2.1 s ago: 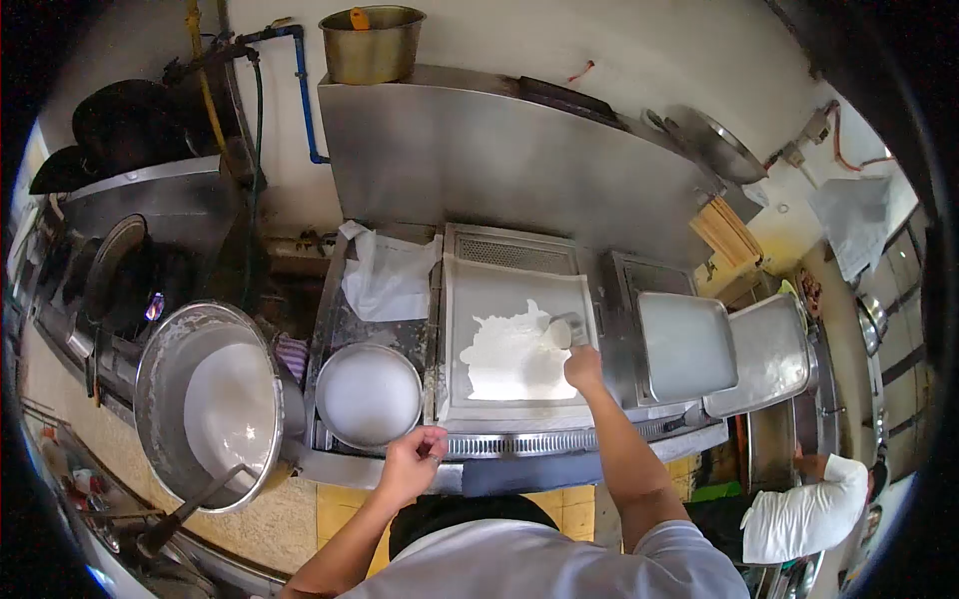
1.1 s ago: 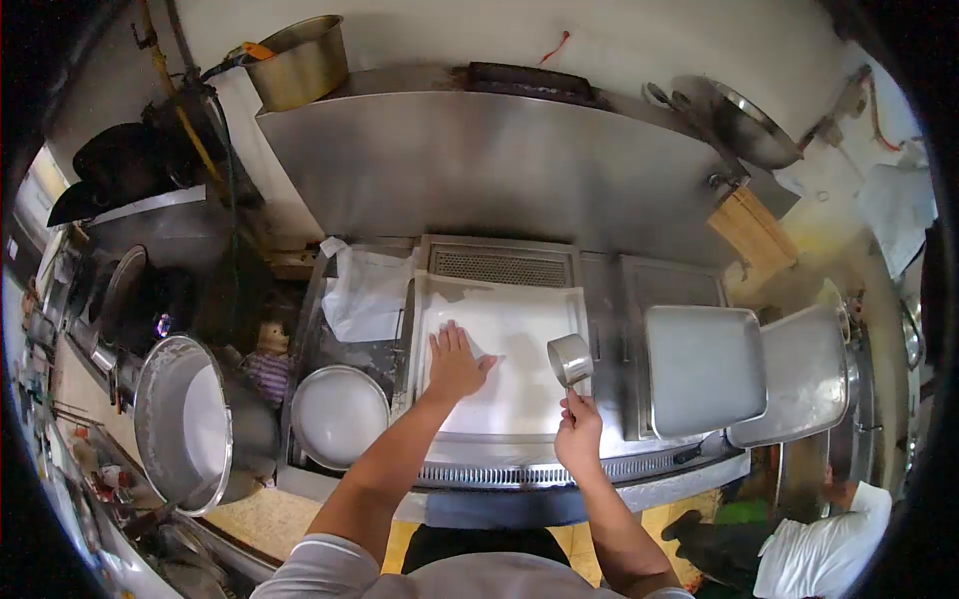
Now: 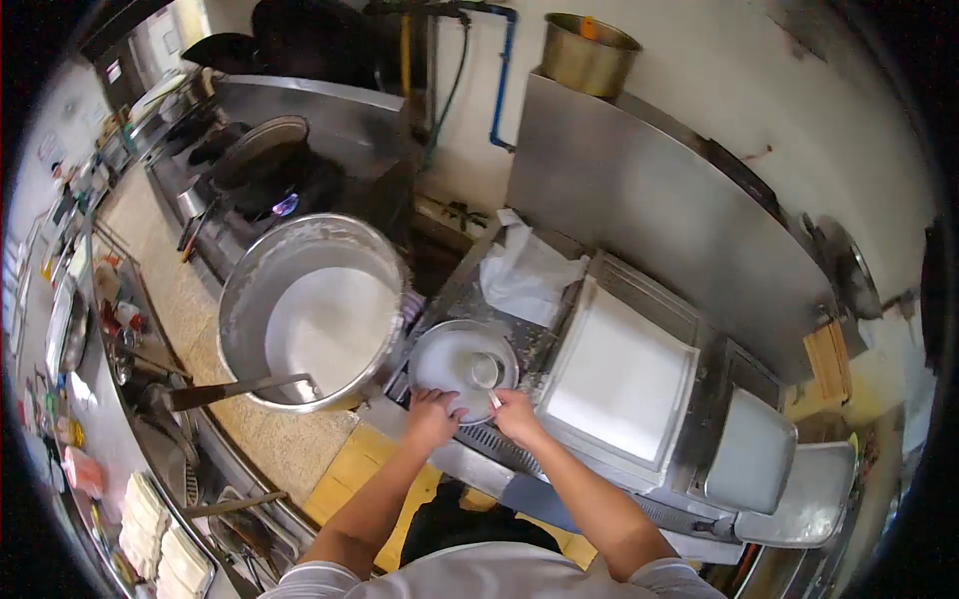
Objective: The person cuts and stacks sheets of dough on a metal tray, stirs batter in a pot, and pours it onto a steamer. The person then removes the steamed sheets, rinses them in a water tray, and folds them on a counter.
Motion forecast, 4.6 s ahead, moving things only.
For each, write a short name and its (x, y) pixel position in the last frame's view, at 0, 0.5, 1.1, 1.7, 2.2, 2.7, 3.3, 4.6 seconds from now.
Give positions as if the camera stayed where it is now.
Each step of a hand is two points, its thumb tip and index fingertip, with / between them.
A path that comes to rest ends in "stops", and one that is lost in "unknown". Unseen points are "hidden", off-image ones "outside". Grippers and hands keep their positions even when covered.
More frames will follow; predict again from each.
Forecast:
small metal ladle cup: (484, 371) (447, 380) stops
stainless steel steamer lid: hidden outside outside outside outside outside (466, 589) (627, 367)
white and blue towel: hidden outside outside outside outside outside (447, 591) (658, 344)
left hand: (460, 412)/(455, 396) (431, 460)/(426, 445) (414, 559)/(395, 545) outside outside outside outside (532, 426)/(531, 414)
right hand: (493, 408)/(487, 405) (453, 438)/(460, 431) (418, 560)/(406, 541) outside outside outside outside (669, 345)/(682, 343)

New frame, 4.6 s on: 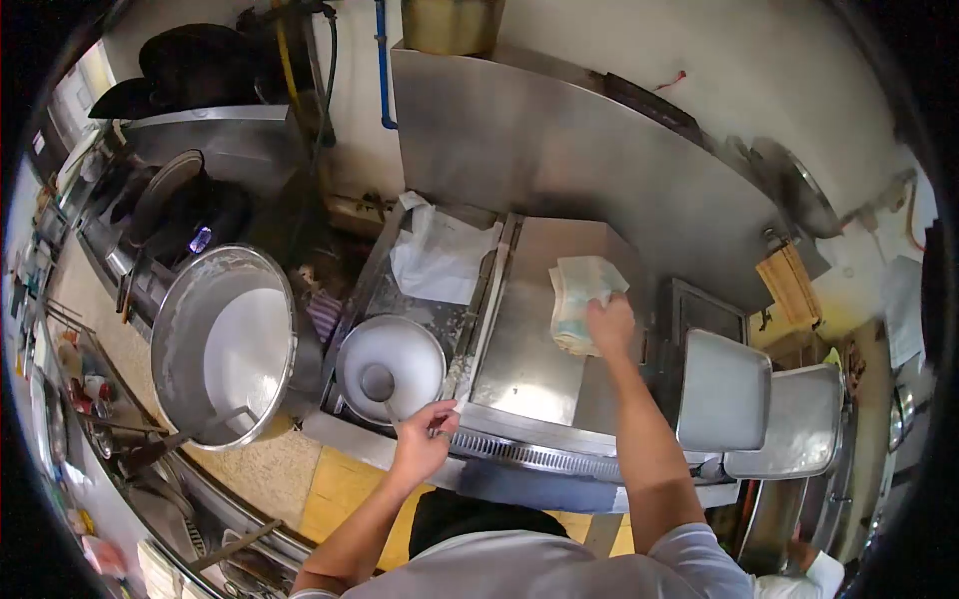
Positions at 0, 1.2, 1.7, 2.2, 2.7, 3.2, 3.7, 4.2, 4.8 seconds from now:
white steaming cloth: outside outside outside outside outside outside outside outside (550, 584)
left hand: (455, 419)/(452, 405) (484, 403)/(484, 389) (497, 489)/(490, 476) (497, 590)/(483, 579) outside outside outside outside outside
right hand: (596, 303)/(612, 297) (584, 301)/(602, 293) (538, 476)/(540, 454) (530, 574)/(516, 559) outside outside outside outside (633, 581)/(630, 577)

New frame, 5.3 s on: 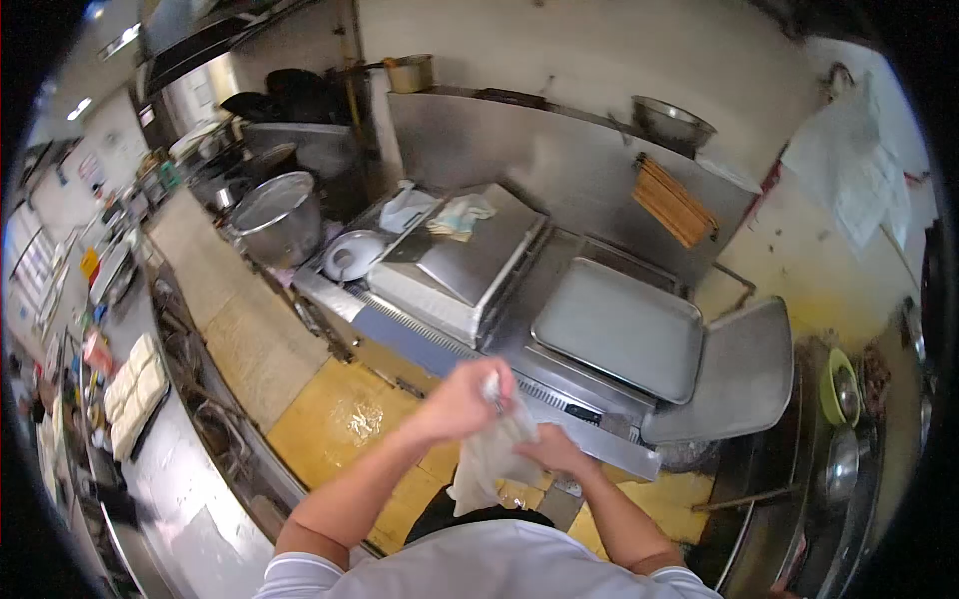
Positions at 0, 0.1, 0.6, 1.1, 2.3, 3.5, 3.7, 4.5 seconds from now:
white steaming cloth: (493, 452) (526, 417) (613, 288) (608, 312) (618, 280) (631, 304) (616, 292) (599, 350)
left hand: (504, 403)/(502, 394) (498, 334)/(501, 317) (548, 247)/(554, 244) (564, 336)/(563, 333) (623, 214)/(635, 207) (636, 250)/(649, 245) (617, 220)/(629, 212) (569, 334)/(562, 330)
right hand: (513, 451)/(518, 442) (572, 419)/(580, 415) (682, 342)/(688, 333) (617, 361)/(619, 345) (632, 325)/(629, 324) (649, 284)/(644, 276) (649, 318)/(644, 316) (646, 370)/(647, 364)

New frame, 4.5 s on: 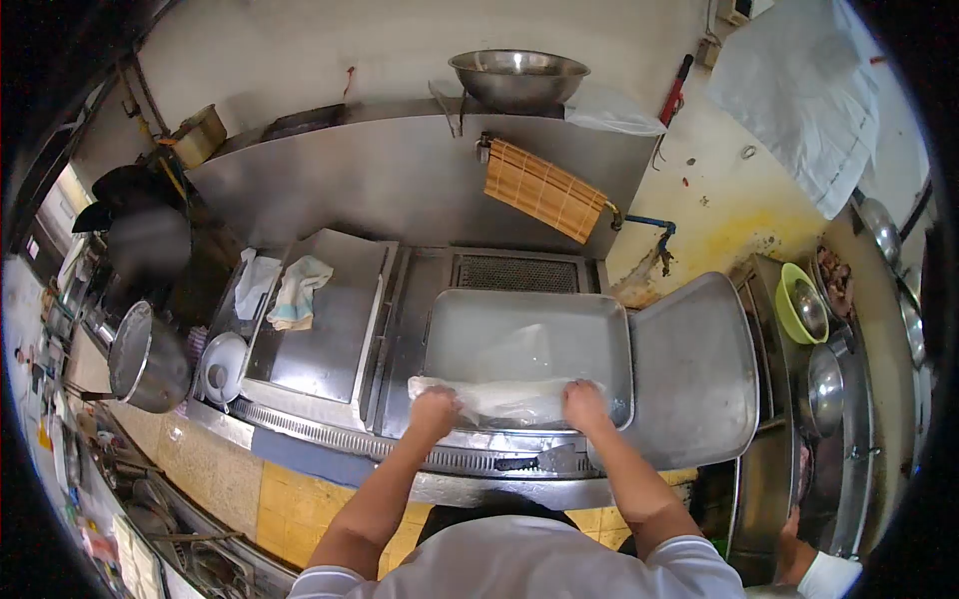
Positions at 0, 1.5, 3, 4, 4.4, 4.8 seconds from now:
white steaming cloth: (506, 395) (486, 376) (493, 382) (491, 393) (494, 402) (505, 370)
left hand: (461, 403)/(452, 399) (392, 320)/(397, 314) (447, 348)/(454, 330) (397, 354)/(396, 349) (540, 365)/(536, 349) (507, 298)/(515, 286)
right hand: (570, 400)/(570, 391) (573, 382)/(570, 373) (554, 386)/(554, 381) (591, 385)/(589, 384) (548, 350)/(544, 349) (544, 360)/(536, 359)

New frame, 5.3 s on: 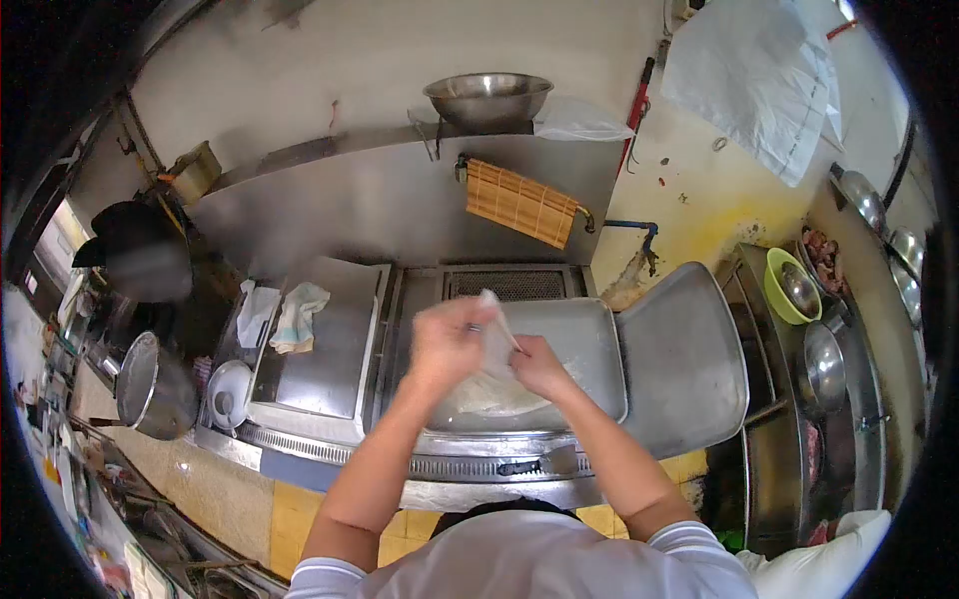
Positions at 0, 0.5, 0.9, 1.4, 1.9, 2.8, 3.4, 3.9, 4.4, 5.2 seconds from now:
white steaming cloth: (494, 368) (482, 360) (500, 398) (493, 368) (480, 366) (522, 383) (571, 357) (535, 375) (517, 345) (501, 363)
left hand: (468, 320)/(480, 307) (443, 324)/(455, 308) (466, 412)/(459, 411) (429, 313)/(441, 291) (396, 325)/(407, 296) (512, 361)/(516, 360) (448, 380)/(442, 384) (391, 342)/(394, 346) (473, 367)/(471, 343) (461, 450)/(454, 433)
right hand: (517, 359)/(510, 351) (522, 363)/(518, 362) (569, 410)/(569, 404) (563, 377)/(556, 369) (556, 387)/(551, 382) (528, 344)/(526, 348) (703, 239)/(690, 253) (681, 341)/(678, 344) (579, 365)/(576, 341) (518, 439)/(525, 434)

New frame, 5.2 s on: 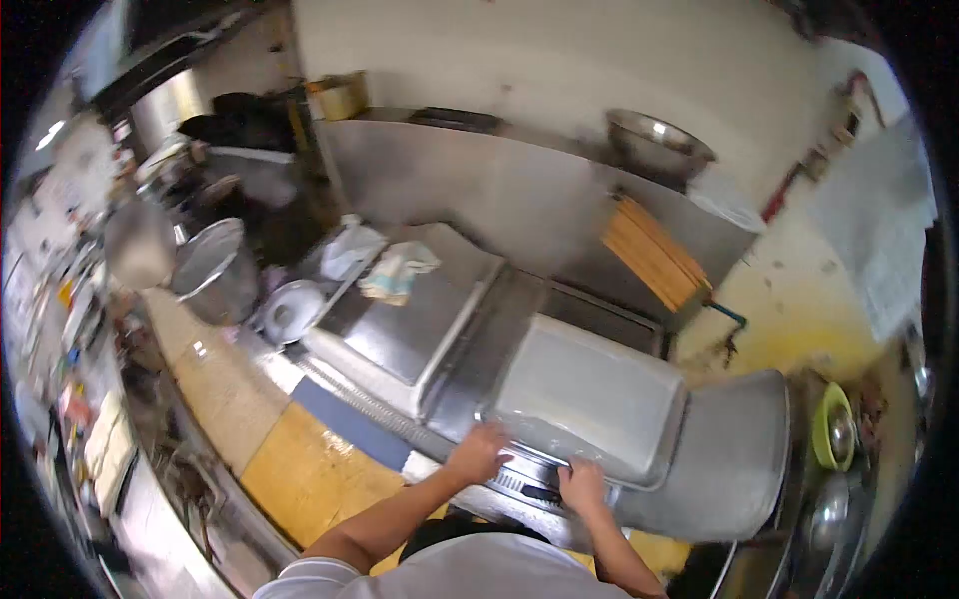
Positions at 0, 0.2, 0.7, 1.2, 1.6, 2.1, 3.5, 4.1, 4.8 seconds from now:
left hand: (510, 457)/(511, 440) (490, 477)/(487, 465) (393, 513)/(382, 503) (265, 548)/(259, 543) (231, 572)/(231, 574) (189, 567)/(193, 571) outside outside unknown
right hand: (563, 469)/(570, 466) (531, 472)/(533, 465) (440, 483)/(439, 485) (260, 500)/(252, 487) (197, 513)/(188, 505) (161, 527)/(160, 524) (161, 586)/(157, 585) (158, 577)/(155, 576) outside

